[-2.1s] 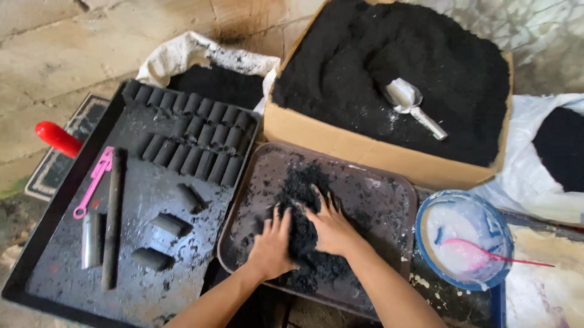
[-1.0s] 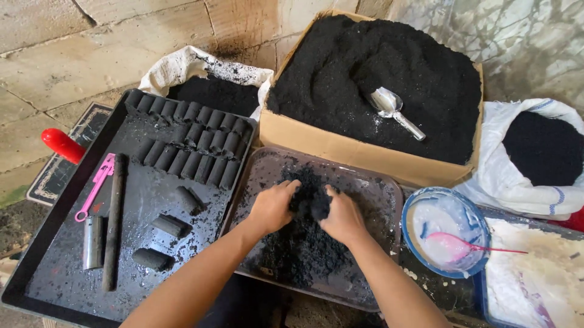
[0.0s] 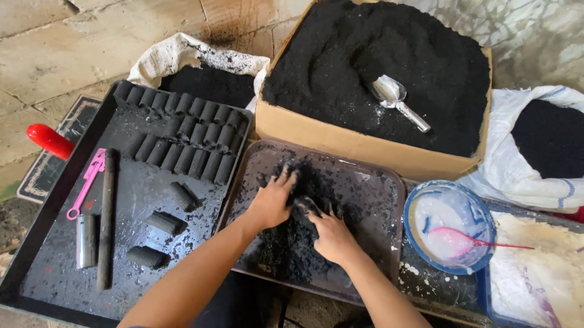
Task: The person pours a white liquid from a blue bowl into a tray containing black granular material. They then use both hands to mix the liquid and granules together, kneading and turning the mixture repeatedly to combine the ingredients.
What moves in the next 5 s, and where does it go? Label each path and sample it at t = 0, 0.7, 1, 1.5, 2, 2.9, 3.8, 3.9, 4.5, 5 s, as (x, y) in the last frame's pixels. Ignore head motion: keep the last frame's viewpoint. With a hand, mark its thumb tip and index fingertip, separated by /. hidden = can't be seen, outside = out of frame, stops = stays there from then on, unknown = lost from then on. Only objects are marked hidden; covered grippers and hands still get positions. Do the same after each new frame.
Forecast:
left hand: (287, 205)/(295, 174) (296, 241)/(295, 182) (304, 225)/(304, 187) (284, 211)/(293, 188) (293, 253)/(298, 197) (297, 216)/(302, 179) (296, 230)/(308, 209) (298, 240)/(319, 225) (312, 227)/(312, 214) (292, 221)/(296, 221)
right hand: (320, 239)/(307, 216) (319, 239)/(333, 216) (309, 221)/(315, 196) (328, 217)/(330, 193) (327, 244)/(308, 207) (315, 220)/(313, 191) (323, 229)/(330, 206) (318, 240)/(328, 205) (310, 257)/(319, 208) (325, 246)/(317, 219)

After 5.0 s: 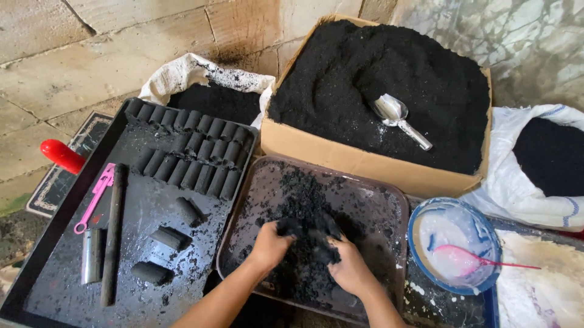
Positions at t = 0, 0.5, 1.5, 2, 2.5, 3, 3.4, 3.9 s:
damp black granular mixture: (307, 233) (308, 235) (319, 227) stops
handful of dry black powder: hidden hidden hidden hidden (335, 96) (334, 98) (356, 89) (319, 198)
left hand: (296, 237)/(299, 237) (288, 258)/(286, 211) (286, 250)/(286, 208) (283, 247)/(286, 207) (282, 245)/(286, 204) (279, 245)/(285, 206) (283, 249)/(285, 207) (285, 253)/(285, 211)
right hand: (328, 263)/(320, 236) (332, 249)/(334, 215) (340, 109)/(330, 80) (339, 108)/(329, 89) (345, 115)/(331, 111) (343, 105)/(335, 102) (351, 96)/(354, 91) (312, 210)/(309, 196)

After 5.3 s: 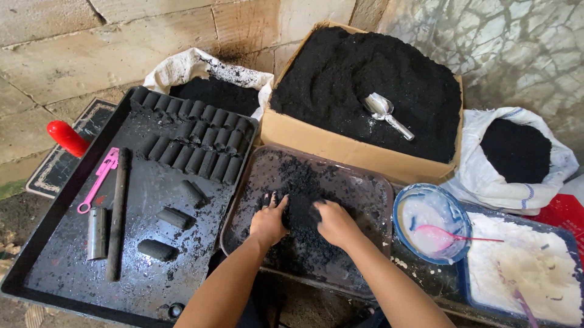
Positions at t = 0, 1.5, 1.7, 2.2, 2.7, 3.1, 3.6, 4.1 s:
left hand: (287, 232)/(286, 198) (290, 235)/(305, 208) (293, 215)/(301, 193) (293, 207)/(299, 189) (296, 245)/(266, 204) (310, 219)/(296, 172) (298, 216)/(301, 193) (294, 193)/(301, 181)
right hand: (325, 218)/(314, 208) (328, 233)/(317, 212) (339, 221)/(332, 199) (322, 217)/(321, 186) (326, 237)/(341, 222) (317, 205)/(322, 186) (326, 220)/(313, 202) (333, 201)/(330, 181)

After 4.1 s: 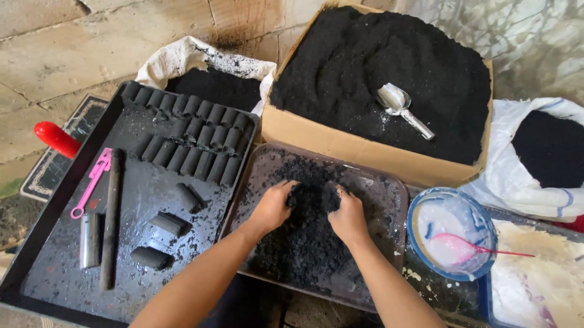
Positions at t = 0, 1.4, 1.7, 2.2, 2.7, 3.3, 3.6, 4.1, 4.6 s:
left hand: (294, 202)/(301, 188) (305, 224)/(306, 216) (303, 218)/(312, 198) (296, 264)/(306, 204) (253, 266)/(280, 214) (293, 207)/(277, 166) (299, 182)/(288, 157) (289, 241)/(308, 195) (289, 214)/(304, 194)
right hand: (338, 211)/(334, 189) (321, 223)/(315, 205) (326, 232)/(329, 197) (331, 247)/(310, 209) (358, 279)/(328, 247) (340, 220)/(342, 191) (332, 195)/(334, 178) (335, 241)/(319, 213) (324, 224)/(320, 198)

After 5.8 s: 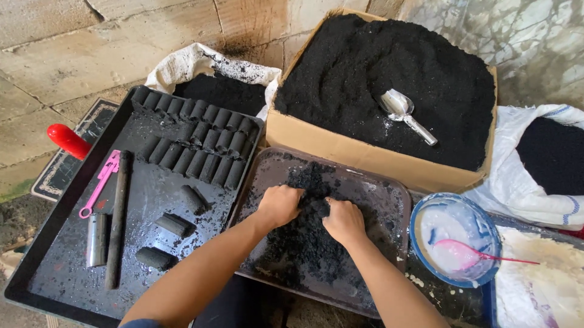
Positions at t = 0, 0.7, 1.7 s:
left hand: (296, 210)/(299, 196) (293, 241)/(299, 186) (297, 250)/(308, 209)
right hand: (331, 219)/(327, 206) (321, 239)/(310, 196) (324, 255)/(317, 209)

